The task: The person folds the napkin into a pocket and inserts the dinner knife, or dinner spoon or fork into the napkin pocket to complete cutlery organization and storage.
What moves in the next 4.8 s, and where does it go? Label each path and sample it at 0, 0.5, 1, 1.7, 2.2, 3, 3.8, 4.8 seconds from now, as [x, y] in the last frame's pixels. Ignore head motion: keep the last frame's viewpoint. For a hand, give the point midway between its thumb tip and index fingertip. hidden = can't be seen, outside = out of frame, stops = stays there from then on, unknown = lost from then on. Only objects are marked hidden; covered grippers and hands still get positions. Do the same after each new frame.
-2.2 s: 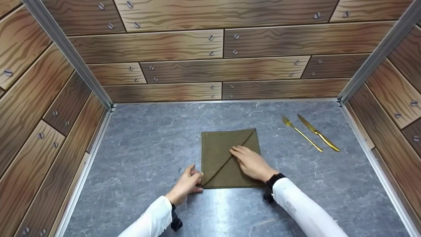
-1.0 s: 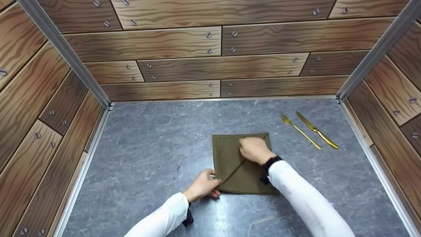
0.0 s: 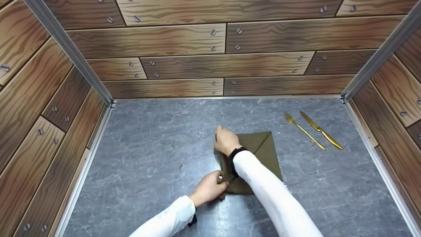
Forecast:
olive green cloth napkin: [251, 161] [234, 162] [191, 135] [220, 159] [232, 161] stops
left hand: [233, 182] [224, 176] [217, 160] [255, 187] [272, 187] [223, 144] [224, 147] [228, 172]
right hand: [223, 140] [220, 129] [216, 107] [253, 139] [262, 137] [248, 144] [248, 146] [252, 167]

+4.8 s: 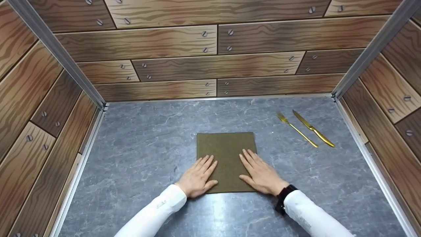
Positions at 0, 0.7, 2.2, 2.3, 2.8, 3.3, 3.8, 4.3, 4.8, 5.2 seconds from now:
olive green cloth napkin: [227, 162] [227, 162] [229, 155] [229, 156] [229, 155] [229, 155] [229, 153] [228, 149] [229, 151] [229, 147]
left hand: [223, 172] [217, 146] [213, 184] [212, 184] [208, 184] [208, 182] [210, 174] [210, 164] [210, 172] [209, 166]
right hand: [246, 167] [255, 187] [249, 140] [249, 139] [248, 149] [262, 180] [258, 179] [261, 171] [261, 168] [261, 163]

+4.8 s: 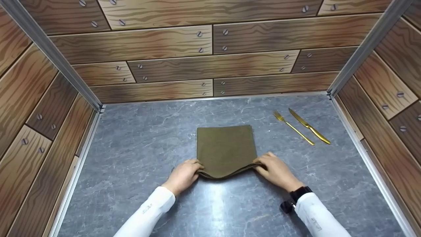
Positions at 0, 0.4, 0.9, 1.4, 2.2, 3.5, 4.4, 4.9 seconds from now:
left hand: [208, 172] [207, 165] [206, 155] [205, 156] [220, 149] [223, 150] unknown
right hand: [258, 167] [259, 162] [259, 151] [257, 149] [257, 148] [257, 151] [229, 163] [240, 159]

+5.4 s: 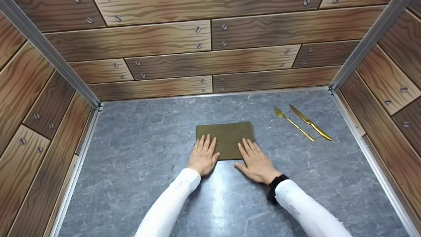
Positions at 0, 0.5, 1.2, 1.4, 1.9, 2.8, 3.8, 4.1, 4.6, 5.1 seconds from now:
olive green cloth napkin: [225, 141] [225, 141] [225, 142] [226, 143] [226, 142] [226, 143] [227, 146] [228, 149] stops

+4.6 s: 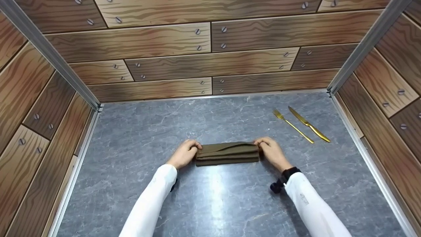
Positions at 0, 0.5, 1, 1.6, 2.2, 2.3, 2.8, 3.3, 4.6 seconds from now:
left hand: [206, 151] [216, 151] [225, 155] [225, 160] stops
right hand: [262, 146] [257, 148] [255, 151] [246, 149] [237, 160] stops

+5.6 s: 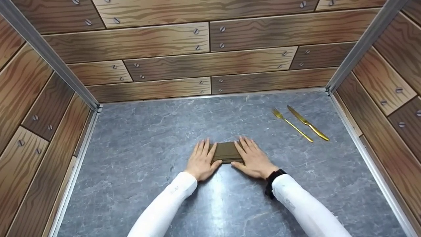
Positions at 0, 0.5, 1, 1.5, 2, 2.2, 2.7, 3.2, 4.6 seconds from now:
olive green cloth napkin: [226, 152] [226, 152] [229, 150] [230, 150] [232, 150] stops
right hand: [240, 154] [240, 154] [244, 152] [245, 152] [224, 153] [223, 151] [224, 146] [224, 144] [218, 153]

